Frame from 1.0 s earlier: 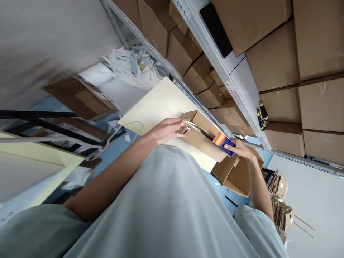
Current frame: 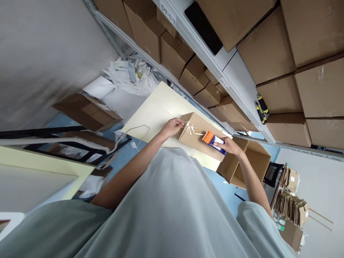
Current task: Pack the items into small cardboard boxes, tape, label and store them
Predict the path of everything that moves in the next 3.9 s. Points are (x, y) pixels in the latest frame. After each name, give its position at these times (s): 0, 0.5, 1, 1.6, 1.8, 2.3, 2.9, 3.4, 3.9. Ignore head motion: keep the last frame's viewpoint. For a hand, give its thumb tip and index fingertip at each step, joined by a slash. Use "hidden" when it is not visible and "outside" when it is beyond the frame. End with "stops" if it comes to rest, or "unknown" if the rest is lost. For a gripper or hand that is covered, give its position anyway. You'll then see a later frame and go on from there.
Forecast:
orange and blue tape dispenser: (214, 141) (215, 143) (247, 160) (227, 151) (231, 150) (254, 117) (247, 85) (248, 89) (248, 89)
flat brown cardboard box: (201, 135) (205, 138) (204, 138) (203, 137) (202, 137) (214, 146) (214, 146) (213, 143) (207, 140)
left hand: (187, 124)/(183, 121) (194, 127)/(190, 120) unknown
right hand: (213, 144)/(219, 147) (213, 146)/(219, 150) (246, 163)/(249, 163) (226, 154)/(231, 153) (230, 153)/(233, 154) (254, 128)/(255, 123) (249, 95)/(250, 89) (225, 147)/(235, 139) (218, 145)/(229, 142)

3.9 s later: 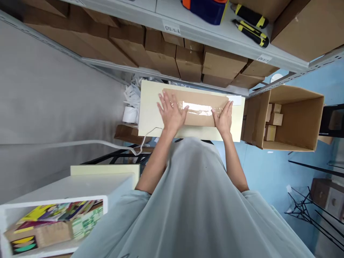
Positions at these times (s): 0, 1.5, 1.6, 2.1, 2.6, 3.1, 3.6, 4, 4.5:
orange and blue tape dispenser: (205, 9) (205, 9) (205, 9) (205, 9) (205, 9) outside (202, 27) (223, 92) (231, 110)
flat brown cardboard box: (196, 108) (182, 95) (178, 98) (177, 107) (174, 110) stops
left hand: (191, 107)/(176, 93) (161, 101)/(149, 86) (158, 108)/(148, 95) (151, 127)/(153, 117) (164, 90)/(159, 70) (175, 76)/(174, 56) (195, 107)/(195, 95) (218, 118)/(217, 110) (216, 140)/(219, 129)
right hand: (213, 108)/(229, 100) (210, 114)/(216, 104) (206, 118)/(211, 111) (195, 131)/(199, 129) (208, 76)/(225, 59) (205, 9)/outside (207, 42)/(203, 39) (222, 112)/(213, 93) (226, 128)/(216, 121)

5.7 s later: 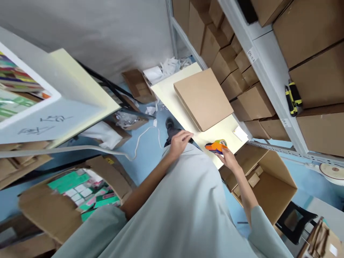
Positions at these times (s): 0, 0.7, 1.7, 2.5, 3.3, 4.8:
orange and blue tape dispenser: (217, 148) (215, 139) (207, 142) (240, 142) (233, 133) (237, 148)
flat brown cardboard box: (203, 99) (203, 99) hidden (211, 105) (209, 105) (203, 106)
left hand: (192, 135)/(195, 136) (191, 121)/(193, 120) unknown
right hand: (215, 153)/(216, 151) (213, 144)/(216, 140) (203, 146)/(207, 145) (237, 147)/(240, 146) (227, 134)/(229, 134) (231, 152)/(233, 151)

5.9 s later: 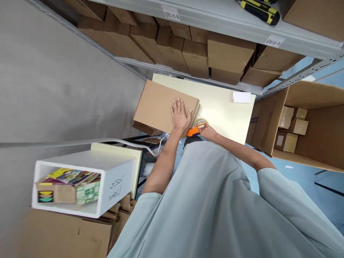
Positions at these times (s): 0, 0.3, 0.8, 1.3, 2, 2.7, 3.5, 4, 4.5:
orange and blue tape dispenser: (198, 128) (198, 129) (243, 106) (204, 86) (204, 106) (215, 89) outside outside outside
flat brown cardboard box: (166, 109) (166, 108) (167, 106) (167, 106) (163, 97) (158, 95) (137, 91) (150, 88) (164, 90)
left hand: (191, 110)/(182, 100) (195, 115)/(188, 105) (196, 114)/(189, 104) (197, 115)/(190, 105) (183, 121)/(185, 112) (184, 120)/(189, 110) (197, 17)/outside (180, 93)/(178, 82) (193, 106)/(187, 95)
right hand: (202, 131)/(199, 130) (202, 132)/(199, 131) (241, 112)/(244, 108) (209, 90)/(206, 88) (203, 111)/(204, 109) (207, 93)/(213, 93) outside (207, 47)/(211, 38) (199, 107)/(197, 107)

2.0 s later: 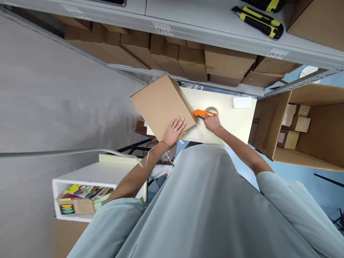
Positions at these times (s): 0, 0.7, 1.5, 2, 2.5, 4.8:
orange and blue tape dispenser: (205, 114) (216, 99) outside outside stops
flat brown cardboard box: (163, 110) (159, 111) (139, 116) (152, 111) (164, 107) (178, 107)
left hand: (185, 132)/(187, 122) (187, 132)/(191, 122) (197, 47)/(195, 8) (181, 110)/(178, 98) (194, 118)/(188, 106) (158, 114)/(155, 111)
right hand: (205, 121)/(206, 117) (208, 105)/(214, 103) outside (207, 64)/(210, 51) (200, 117)/(198, 115) (214, 113)/(215, 109)

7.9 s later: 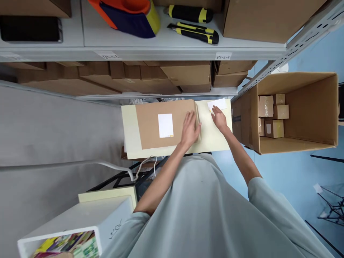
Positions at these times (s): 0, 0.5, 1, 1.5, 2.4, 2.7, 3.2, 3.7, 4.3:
white label: (217, 105) (217, 105) (218, 104) (228, 101) (239, 109) (214, 116) (179, 141) (138, 145) (137, 140)
left hand: (201, 123)/(197, 113) (210, 125)/(209, 116) (214, 122)/(213, 113) (220, 114)/(222, 103) (238, 108)/(236, 112) (210, 120)/(209, 125) (161, 140)/(161, 144) (117, 162)/(138, 153) (106, 172)/(125, 161)
right hand: (212, 114)/(210, 109) (211, 112)/(207, 111) (214, 104)/(214, 106) (234, 102)/(232, 105) (239, 114)/(236, 114) (206, 129)/(203, 127) (176, 138)/(178, 135) (126, 144)/(134, 140) (119, 141)/(131, 136)

